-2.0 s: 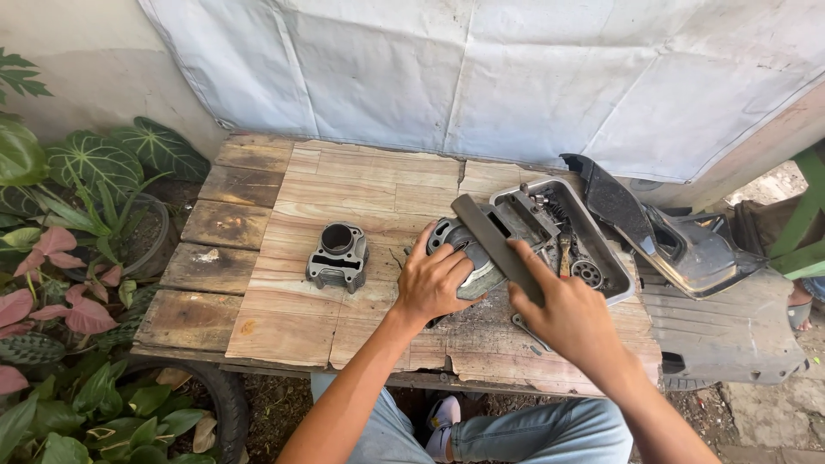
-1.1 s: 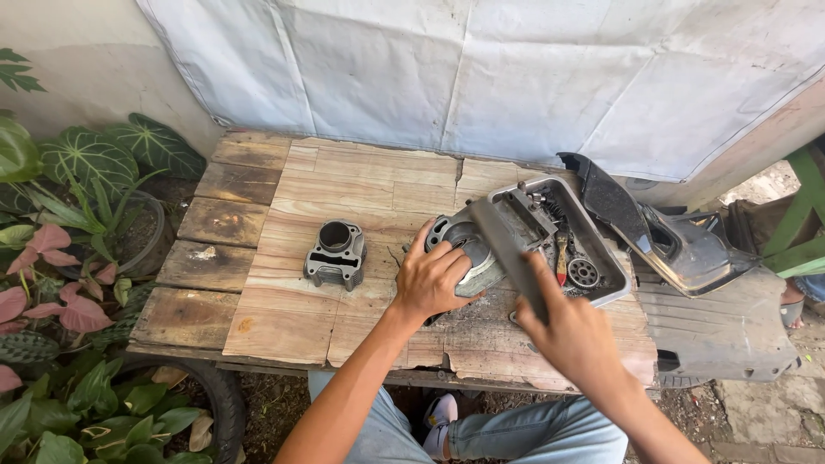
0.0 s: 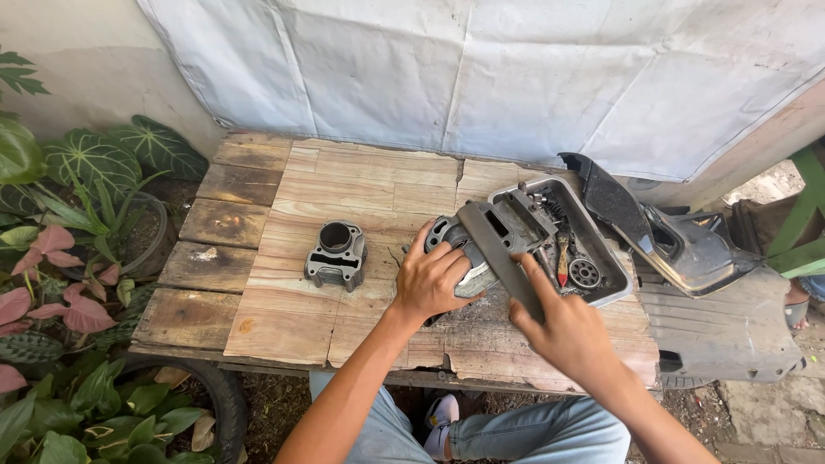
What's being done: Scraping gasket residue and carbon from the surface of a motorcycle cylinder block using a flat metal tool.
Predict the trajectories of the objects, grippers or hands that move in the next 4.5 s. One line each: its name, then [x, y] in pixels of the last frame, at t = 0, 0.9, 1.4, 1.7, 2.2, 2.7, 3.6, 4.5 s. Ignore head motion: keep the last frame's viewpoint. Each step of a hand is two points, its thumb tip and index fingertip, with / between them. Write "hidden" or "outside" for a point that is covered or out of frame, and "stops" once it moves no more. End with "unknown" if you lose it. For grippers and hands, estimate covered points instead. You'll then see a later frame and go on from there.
long flat metal file: [501, 262] [522, 276] [518, 255] [519, 249] [505, 271] [502, 260] [516, 250] [500, 276]
right hand: [508, 303]/[515, 251] [539, 317]/[539, 265] [525, 302]/[530, 245] [524, 294]/[529, 238] [509, 309]/[512, 253] [505, 310]/[516, 252] [514, 299]/[529, 247] [501, 316]/[510, 266]

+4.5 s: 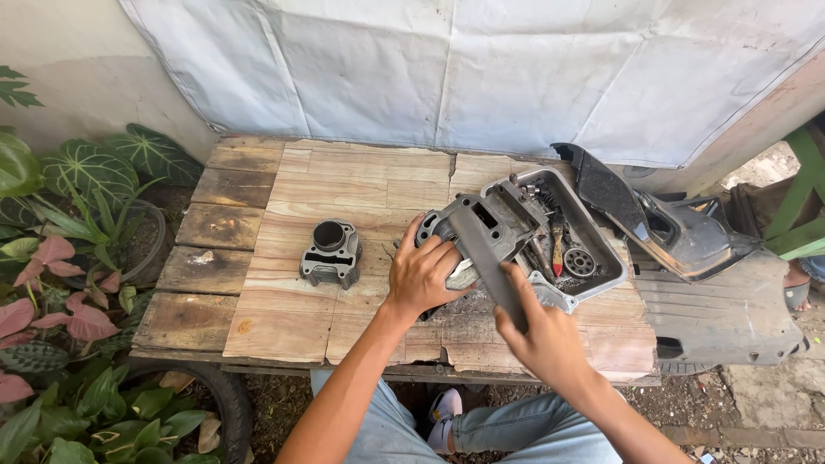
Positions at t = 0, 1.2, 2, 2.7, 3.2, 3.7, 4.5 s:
long flat metal file: [490, 269] [517, 242] [503, 269] [514, 260] [505, 260] [504, 267] [516, 321]
right hand: [492, 309]/[499, 259] [519, 289]/[526, 237] [519, 314]/[523, 259] [526, 301]/[528, 253] [526, 301]/[517, 248] [521, 305]/[525, 250] [538, 363]/[534, 304]

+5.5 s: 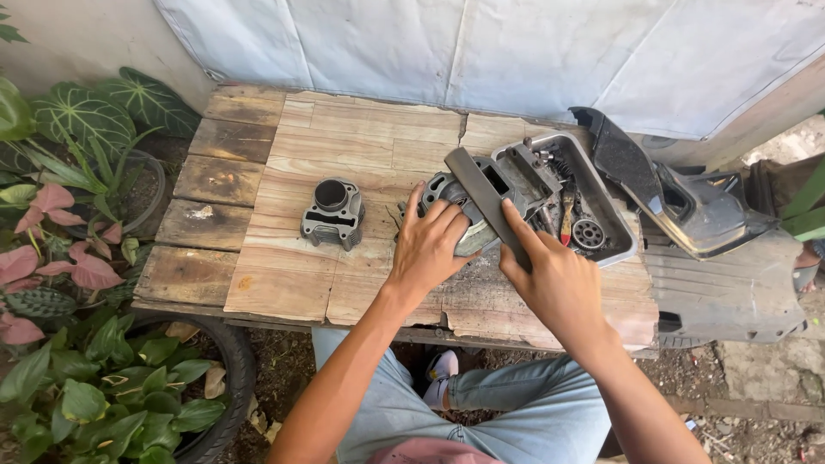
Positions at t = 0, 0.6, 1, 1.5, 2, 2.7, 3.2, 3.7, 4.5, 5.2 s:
long flat metal file: [491, 206] [520, 239] [549, 276] [535, 224] [533, 226] [529, 237] [521, 225] [527, 200] [505, 220] [501, 231]
left hand: [489, 245]/[467, 223] [490, 242]/[457, 222] [496, 235]/[468, 218] [489, 232]/[471, 221] [491, 234]/[470, 221] [495, 239]/[468, 206] [478, 265]/[425, 162] [472, 261]/[433, 165] [463, 260]/[433, 165] [465, 259]/[430, 163]
right hand: [505, 251]/[502, 204] [530, 289]/[539, 236] [569, 327]/[573, 271] [547, 277]/[558, 233] [544, 270]/[546, 227] [535, 290]/[554, 250] [550, 256]/[554, 219] [542, 189]/[557, 125] [524, 201]/[538, 163] [518, 213]/[529, 172]

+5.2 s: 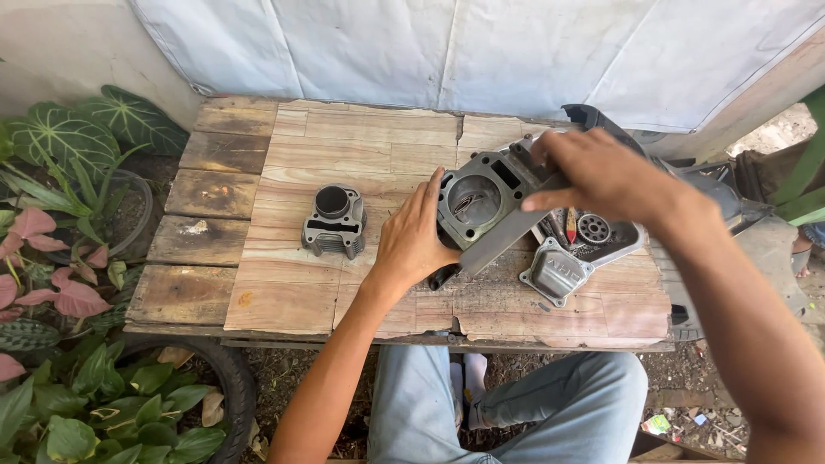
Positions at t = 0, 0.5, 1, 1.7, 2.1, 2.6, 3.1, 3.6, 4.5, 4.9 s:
long flat metal file: [513, 227] [522, 218] [513, 230] [541, 211] [529, 216] [543, 193] [525, 209] [551, 198] [538, 206] [513, 221]
right hand: [531, 208]/[538, 166] [545, 199]/[558, 160] [535, 213]/[550, 176] [565, 191]/[583, 161] [546, 196]/[554, 165] [564, 169]/[578, 138] [549, 187]/[563, 154] [579, 175]/[596, 144] [555, 192]/[568, 156] [534, 207]/[548, 170]

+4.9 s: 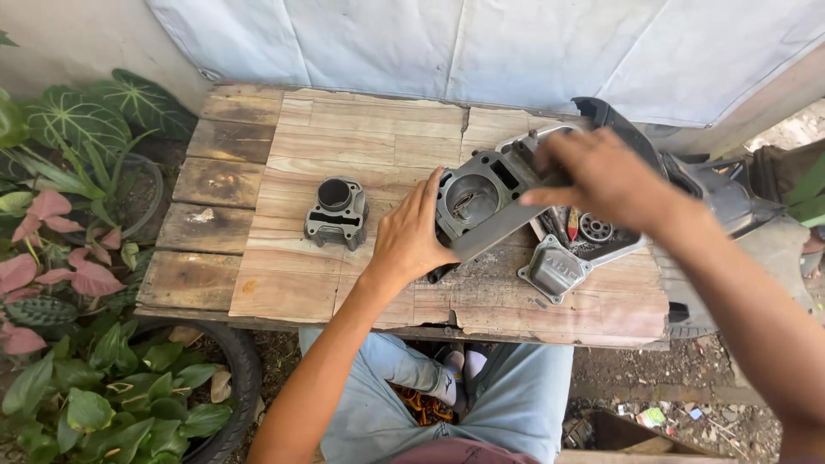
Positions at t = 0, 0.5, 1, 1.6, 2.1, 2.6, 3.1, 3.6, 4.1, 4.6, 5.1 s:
long flat metal file: [508, 220] [495, 221] [495, 225] [527, 211] [506, 224] [512, 251] [517, 248] [503, 238] [519, 234] [528, 243] [536, 246]
left hand: [463, 254]/[440, 162] [472, 252]/[443, 162] [462, 251]/[440, 163] [465, 257]/[437, 169] [466, 253]/[434, 167] [467, 251]/[436, 164] [470, 256]/[428, 167] [469, 260]/[433, 168] [467, 258]/[454, 192] [508, 238]/[477, 219] [496, 232]/[474, 222]
right hand: [529, 208]/[546, 170] [512, 206]/[532, 165] [513, 215]/[533, 176] [548, 212]/[579, 198] [500, 274]/[524, 230] [512, 293]/[527, 254] [520, 298]/[540, 253] [515, 291]/[529, 245] [525, 284]/[546, 240] [536, 295]/[550, 251] [543, 299]/[556, 254]

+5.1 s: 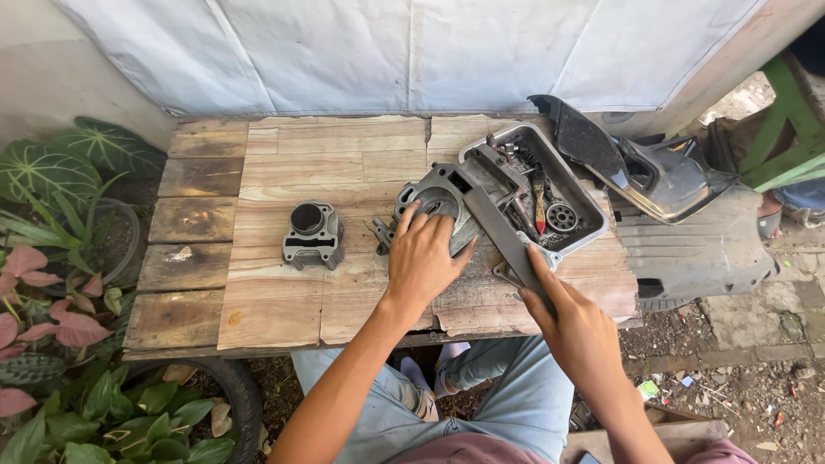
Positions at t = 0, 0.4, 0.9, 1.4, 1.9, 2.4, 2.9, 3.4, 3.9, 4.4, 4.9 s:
long flat metal file: [509, 246] [489, 210] [505, 217] [525, 234] [500, 190] [483, 172] [520, 188] [475, 214] [521, 236] [539, 213] [516, 203]
left hand: [470, 238]/[449, 230] [460, 246]/[452, 225] [462, 246]/[452, 227] [463, 246]/[454, 228] [464, 245]/[455, 225] [464, 245]/[454, 224] [466, 244]/[456, 223] [467, 242]/[456, 223] [466, 245]/[456, 224] [465, 245]/[456, 224] [450, 259]/[440, 218]
right hand: [522, 297]/[528, 252] [507, 256]/[507, 211] [526, 266]/[525, 220] [544, 282]/[545, 236] [521, 234]/[519, 189] [503, 215]/[503, 174] [534, 232]/[538, 194] [496, 245]/[501, 245] [538, 267]/[542, 269] [552, 242]/[557, 247] [553, 200]/[548, 197]

